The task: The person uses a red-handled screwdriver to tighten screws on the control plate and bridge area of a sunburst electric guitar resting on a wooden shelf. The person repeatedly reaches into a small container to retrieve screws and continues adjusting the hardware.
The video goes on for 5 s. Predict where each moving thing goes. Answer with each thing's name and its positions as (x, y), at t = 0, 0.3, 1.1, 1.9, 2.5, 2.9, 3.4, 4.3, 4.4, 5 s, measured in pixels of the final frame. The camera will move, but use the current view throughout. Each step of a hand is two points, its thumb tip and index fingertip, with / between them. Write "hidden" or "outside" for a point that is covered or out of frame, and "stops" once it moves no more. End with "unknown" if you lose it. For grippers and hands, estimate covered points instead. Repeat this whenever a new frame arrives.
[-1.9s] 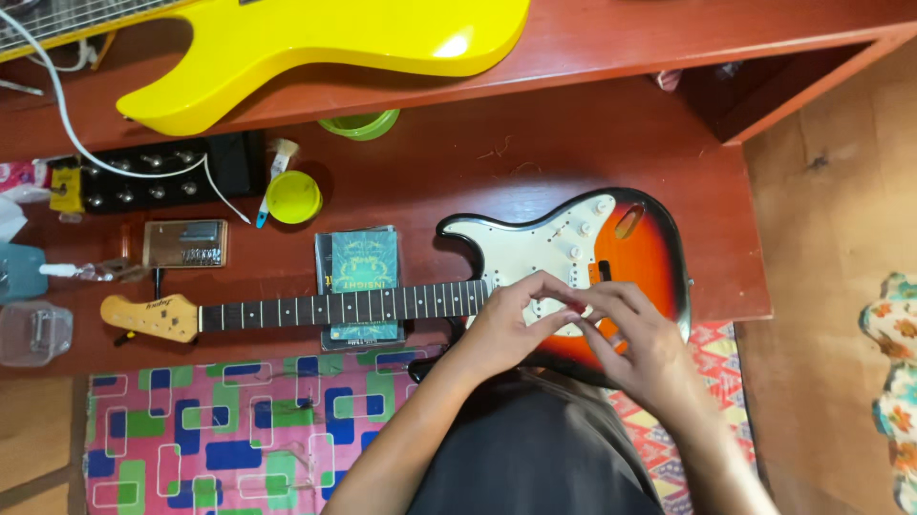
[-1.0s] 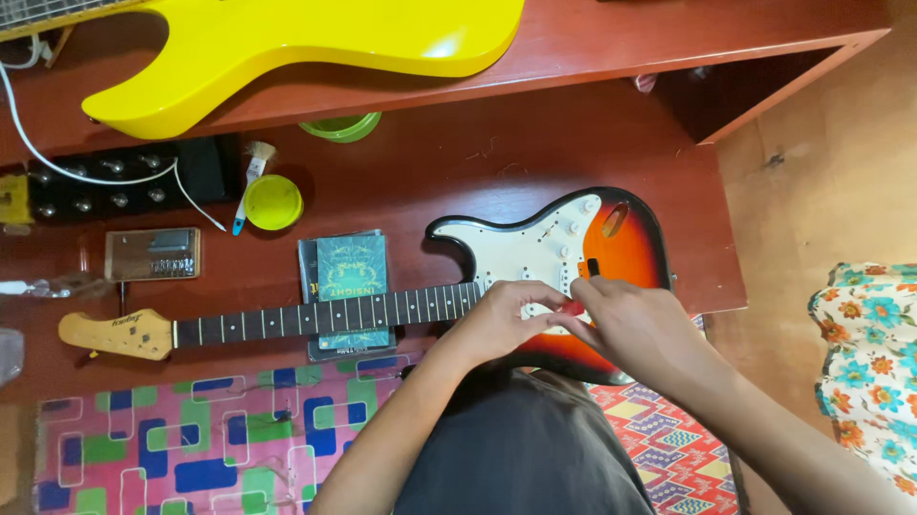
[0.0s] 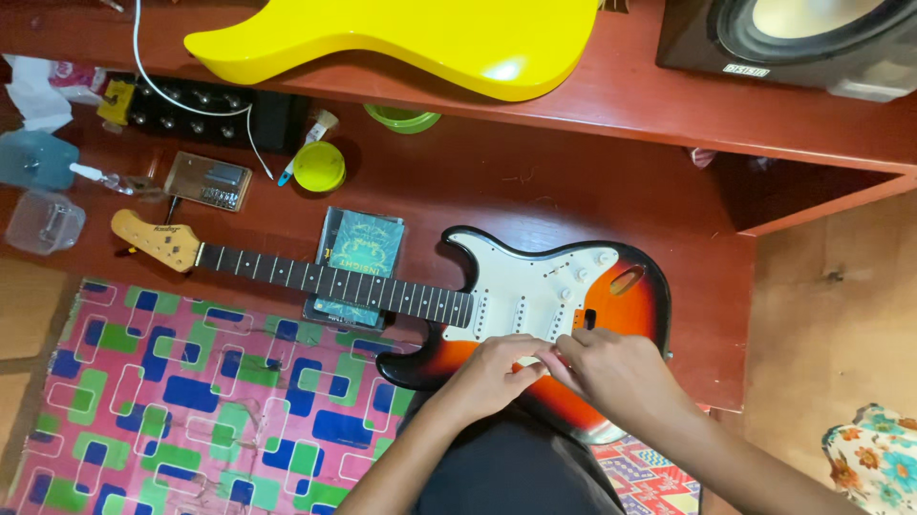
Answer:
red-handled screwdriver: (552, 355) (557, 353) (215, 315) outside (9, 229) (12, 229) (7, 226) (5, 228) (7, 229) outside
left hand: (543, 368)/(555, 371) (544, 363)/(562, 342) (195, 334)/(208, 334) outside (6, 242)/(12, 225) (8, 240)/(17, 224) (2, 238)/(13, 222) (3, 239)/(7, 220) (6, 239)/(10, 220) outside/(1, 219)
right hand: (544, 359)/(576, 362) (554, 362)/(579, 362) (207, 317)/(225, 341) (21, 242)/(26, 242) (75, 228)/(81, 219) (71, 221)/(76, 228) (66, 233)/(72, 228) (79, 230)/(85, 230) (79, 229)/(79, 224) (73, 231)/(60, 218)

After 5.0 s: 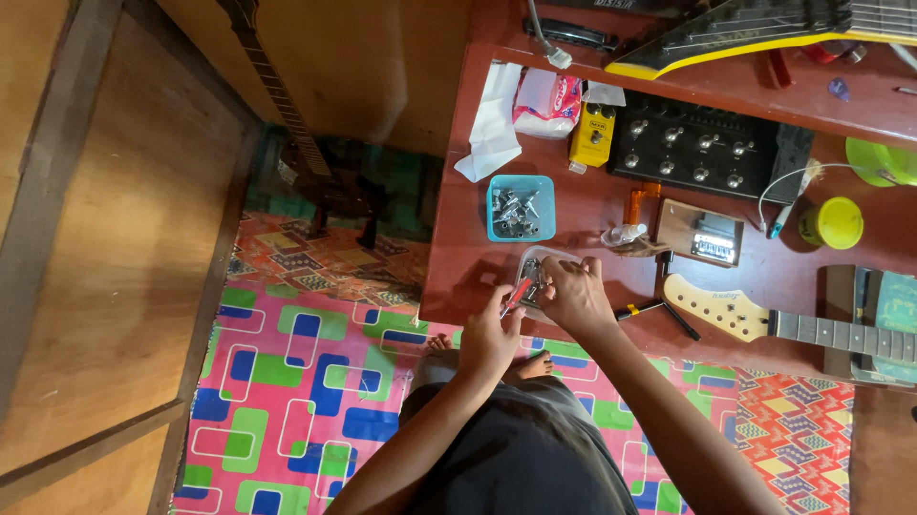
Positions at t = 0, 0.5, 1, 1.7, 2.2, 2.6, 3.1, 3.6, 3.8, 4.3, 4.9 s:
red-handled screwdriver: (514, 298) (506, 299) (511, 275) (582, 290) (769, 345) outside outside outside outside outside outside
small metal screw: hidden hidden hidden (617, 302) (849, 381) outside outside outside outside outside outside
left hand: (522, 312)/(514, 288) (519, 312)/(506, 289) (520, 287)/(520, 277) (627, 298)/(621, 300) (827, 378)/(825, 373) outside outside outside/(916, 315) outside outside outside
right hand: (549, 293)/(549, 281) (548, 295)/(548, 284) (552, 292)/(556, 280) (613, 307)/(638, 310) (872, 388)/(885, 392) outside outside outside outside outside outside

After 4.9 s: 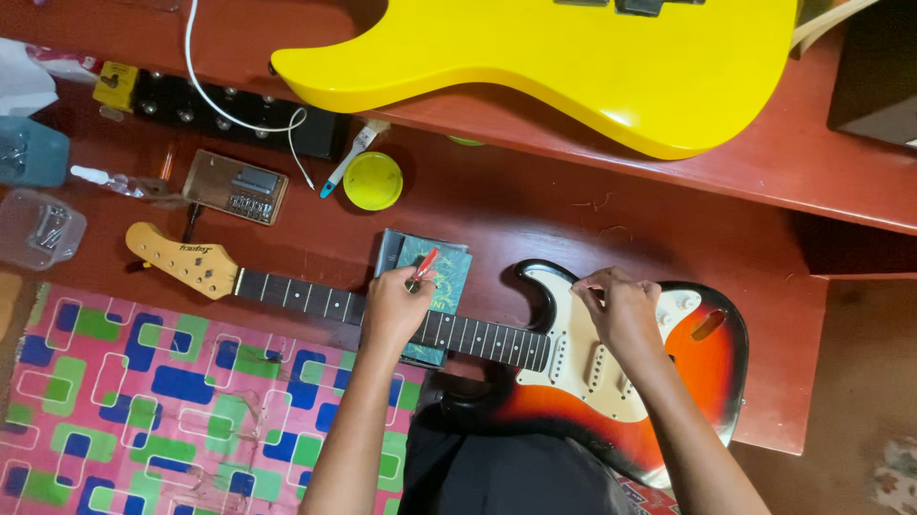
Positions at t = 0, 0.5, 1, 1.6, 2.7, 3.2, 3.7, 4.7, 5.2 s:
red-handled screwdriver: (421, 269) (464, 279) (615, 330) (657, 306) (634, 302) (621, 279) (620, 275) (631, 293) (644, 306)
left hand: (431, 282)/(434, 284) (451, 297)/(470, 296) (606, 341)/(594, 330) (566, 290)/(573, 291) (646, 312)/(654, 300) (636, 288)/(650, 272) (636, 286)/(650, 260) (431, 290)/(445, 275) (429, 279)/(427, 284)
right hand: (576, 290)/(578, 289) (578, 288)/(577, 286) (605, 328)/(595, 356) (664, 301)/(643, 299) (624, 302)/(630, 306) (620, 287)/(624, 286) (613, 287)/(616, 274) (612, 274)/(635, 301) (627, 288)/(644, 310)

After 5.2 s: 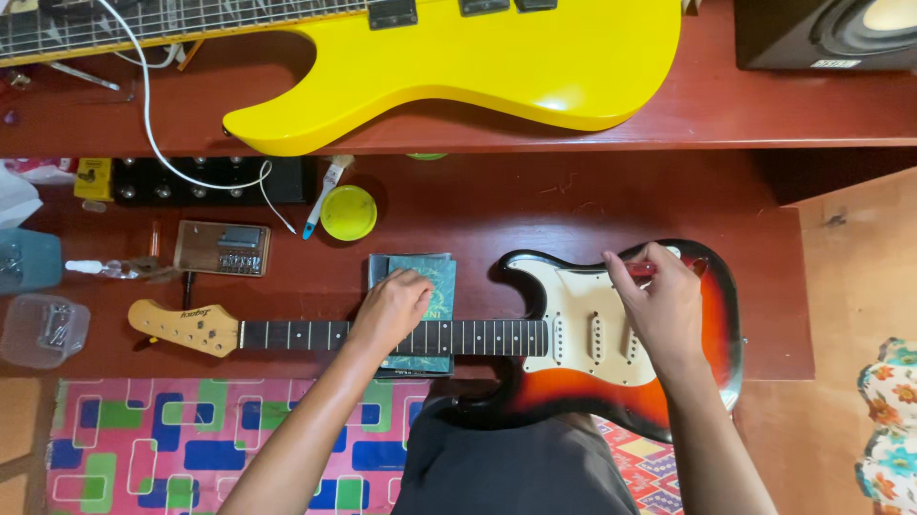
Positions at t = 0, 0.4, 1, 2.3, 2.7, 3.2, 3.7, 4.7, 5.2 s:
red-handled screwdriver: (630, 270) (746, 298) (752, 303) (678, 284) (669, 285) (667, 286) (668, 278) (673, 259) (668, 268)
left hand: (426, 293)/(426, 298) (574, 269)/(581, 266) (600, 279)/(596, 281) (594, 284)/(598, 279) (592, 283)/(597, 279) (588, 284)/(595, 281) (704, 289)/(698, 261) (684, 268)/(695, 248) (655, 280)/(658, 247)
right hand: (610, 257)/(631, 275) (765, 281)/(758, 314) (759, 286)/(758, 308) (668, 274)/(677, 289) (665, 275)/(672, 295) (655, 273)/(676, 296) (651, 263)/(666, 284) (669, 267)/(674, 270) (688, 276)/(690, 270)

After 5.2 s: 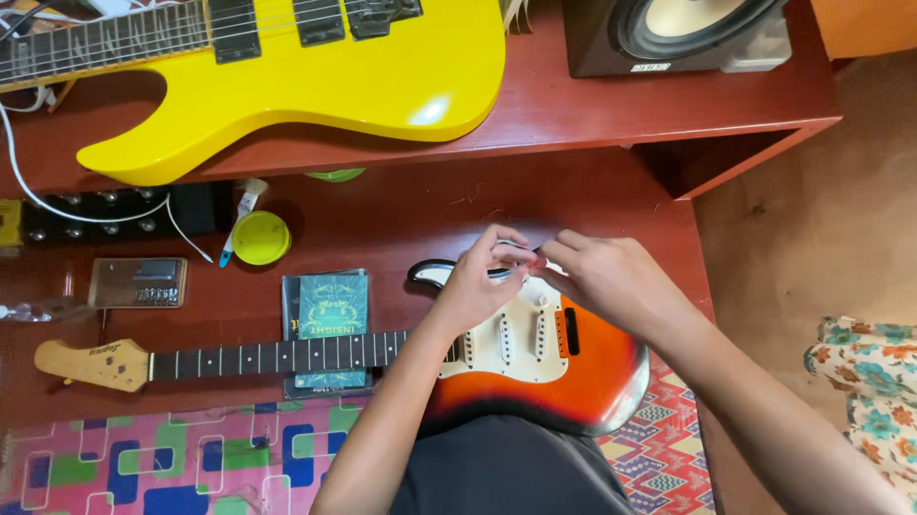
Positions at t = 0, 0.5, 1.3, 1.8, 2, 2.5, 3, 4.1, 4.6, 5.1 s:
red-handled screwdriver: (532, 263) (534, 264) (410, 322) (244, 412) (190, 429) (189, 414) outside outside outside outside
left hand: (525, 275)/(524, 244) (539, 274)/(547, 258) (422, 325)/(438, 322) (254, 413)/(260, 427) (197, 432)/(207, 445) (185, 426)/(197, 419) outside outside outside outside
right hand: (546, 268)/(549, 263) (554, 266)/(552, 260) (566, 313)/(560, 302) (256, 433)/(260, 426) (215, 456)/(226, 432) (207, 442)/(210, 420) outside (0, 377)/(0, 383) outside outside

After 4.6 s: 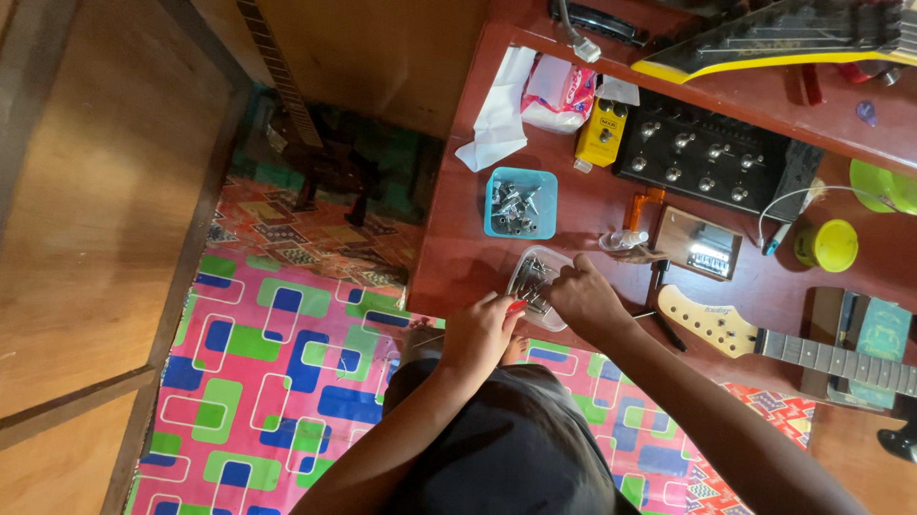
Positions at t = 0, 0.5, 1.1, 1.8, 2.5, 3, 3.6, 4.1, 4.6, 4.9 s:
red-handled screwdriver: (512, 310) (515, 307) (742, 364) (902, 354) (884, 331) (872, 333) (868, 335) (883, 334) (890, 338) (877, 339)
small metal screw: hidden hidden (745, 353) hidden hidden hidden outside (915, 330) outside outside
left hand: (518, 314)/(515, 300) (523, 315)/(518, 302) (741, 369)/(767, 359) (909, 362)/(906, 358) (892, 338)/(888, 333) (880, 338)/(873, 330) (876, 343)/(869, 338) (889, 338)/(885, 336) (901, 343)/(892, 338) (891, 342)/(875, 334)
right hand: (557, 297)/(555, 304) (553, 293)/(558, 292) (734, 362)/(748, 361) (888, 347)/(891, 338) outside outside outside outside/(914, 330) outside outside

